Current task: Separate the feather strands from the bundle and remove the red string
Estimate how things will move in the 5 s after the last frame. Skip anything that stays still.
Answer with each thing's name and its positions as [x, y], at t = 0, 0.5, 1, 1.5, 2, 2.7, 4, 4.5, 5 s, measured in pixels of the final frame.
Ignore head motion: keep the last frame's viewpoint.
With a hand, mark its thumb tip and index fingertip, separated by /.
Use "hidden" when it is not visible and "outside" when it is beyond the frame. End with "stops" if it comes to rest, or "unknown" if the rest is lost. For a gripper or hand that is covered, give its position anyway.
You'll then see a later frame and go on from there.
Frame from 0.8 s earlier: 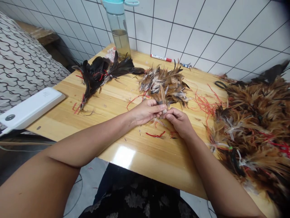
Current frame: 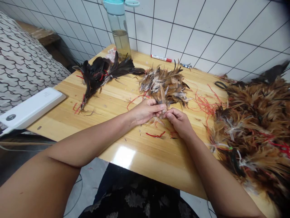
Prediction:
small bunch of brown feathers: [163, 102] [163, 102] [162, 101] [159, 99] [160, 100] [161, 101] [163, 105] [178, 100] [179, 98]
left hand: [169, 107]/[165, 110] [169, 108]/[166, 110] [169, 109]/[162, 110] [166, 105]/[161, 107] [167, 106]/[163, 107] [169, 109]/[164, 109] [170, 120]/[168, 116] [158, 101]/[159, 99] [149, 111]/[151, 113]
right hand: [165, 113]/[164, 118] [164, 114]/[164, 118] [166, 112]/[166, 114] [178, 105]/[176, 108] unknown

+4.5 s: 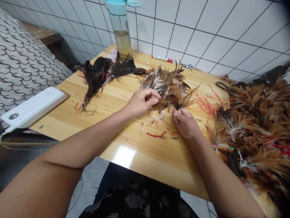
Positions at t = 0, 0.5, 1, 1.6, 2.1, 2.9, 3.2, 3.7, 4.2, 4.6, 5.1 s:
small bunch of brown feathers: [179, 101] [180, 98] [173, 100] [175, 100] [172, 104] [173, 102] [174, 102] [169, 104] [169, 105] [168, 105] [170, 103]
white string piece: [156, 119] [156, 119] [156, 119] [159, 117] [164, 119] [162, 119] [164, 114] [164, 118] hidden hidden hidden
left hand: [159, 101]/[160, 99] [150, 111]/[152, 112] [153, 113]/[153, 115] [155, 113]/[157, 114] [167, 115]/[168, 110] [170, 117]/[166, 114] [168, 115]/[164, 112] [165, 115]/[168, 111] [166, 116]/[170, 113] [164, 116]/[165, 114] [165, 115]/[164, 115]
right hand: [176, 110]/[176, 116] [178, 109]/[179, 113] [173, 111]/[175, 117] [175, 110]/[177, 116] [172, 114]/[171, 120] [174, 112]/[173, 119] [174, 111]/[174, 118] [170, 113]/[171, 120] stops

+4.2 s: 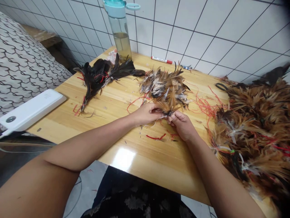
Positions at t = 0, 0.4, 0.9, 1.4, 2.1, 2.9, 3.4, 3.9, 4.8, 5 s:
small bunch of brown feathers: [169, 107] [167, 107] [169, 105] [168, 106] [174, 104] [171, 102] stops
white string piece: hidden hidden hidden [163, 125] [157, 119] hidden hidden hidden hidden hidden
left hand: [166, 118]/[169, 115] [164, 118]/[165, 116] [164, 116]/[163, 117] [164, 116]/[165, 116] [155, 110]/[155, 112] [137, 85]/[137, 86] [141, 102]/[138, 102] [136, 90]/[136, 90] [140, 89]/[139, 91] [144, 95]/[142, 95]
right hand: [170, 115]/[170, 122] [168, 114]/[169, 123] [169, 113]/[170, 121] [169, 113]/[170, 121] [172, 112]/[177, 116] [176, 111]/[177, 116] [176, 111]/[176, 117] [177, 111]/[177, 117] [178, 111]/[178, 116] [179, 110]/[179, 115]

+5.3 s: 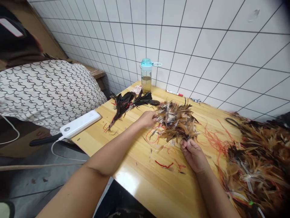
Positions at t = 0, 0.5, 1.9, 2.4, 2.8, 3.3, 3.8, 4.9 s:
small bunch of brown feathers: [180, 131] [181, 128] [183, 128] [181, 128] [180, 128] [178, 128] [177, 126] [174, 130]
left hand: [156, 120]/[154, 121] [167, 119]/[166, 119] [161, 119]/[158, 120] [162, 119]/[160, 120] [171, 126]/[167, 124] [172, 126]/[168, 124] [174, 127]/[171, 124] [169, 123]/[168, 122]
right hand: [186, 142]/[186, 146] [186, 138]/[186, 141] [188, 132]/[185, 136] unknown

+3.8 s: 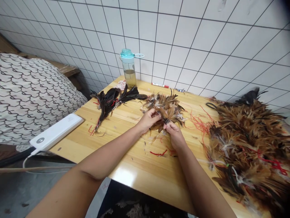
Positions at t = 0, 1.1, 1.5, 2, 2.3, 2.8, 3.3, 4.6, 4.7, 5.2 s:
left hand: [164, 116]/[161, 114] [159, 114]/[157, 113] [154, 110]/[155, 112] [167, 121]/[164, 121] [167, 124]/[165, 123] [163, 124]/[163, 123] [166, 124]/[162, 124] [166, 123]/[160, 126] [167, 124]/[161, 127] [169, 123]/[166, 122]

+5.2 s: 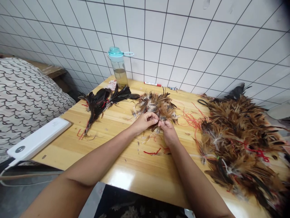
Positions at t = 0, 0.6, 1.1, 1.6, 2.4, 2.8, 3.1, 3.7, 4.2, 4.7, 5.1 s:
left hand: [161, 121]/[158, 120] [164, 125]/[163, 124] [156, 118]/[156, 119] [159, 124]/[159, 123] [155, 120]/[156, 122] [156, 120]/[155, 122] [156, 122]/[154, 123] [158, 121]/[158, 120] [160, 122]/[159, 125] [161, 123]/[156, 124] [158, 121]/[154, 123]
right hand: [160, 121]/[160, 126] [162, 120]/[161, 123] [165, 118]/[165, 122] [167, 119]/[167, 123] [165, 121]/[165, 125] [160, 120]/[158, 122] [159, 122]/[157, 124] [158, 123]/[159, 127] [157, 123]/[159, 128] [155, 125]/[155, 129] [157, 122]/[159, 125]

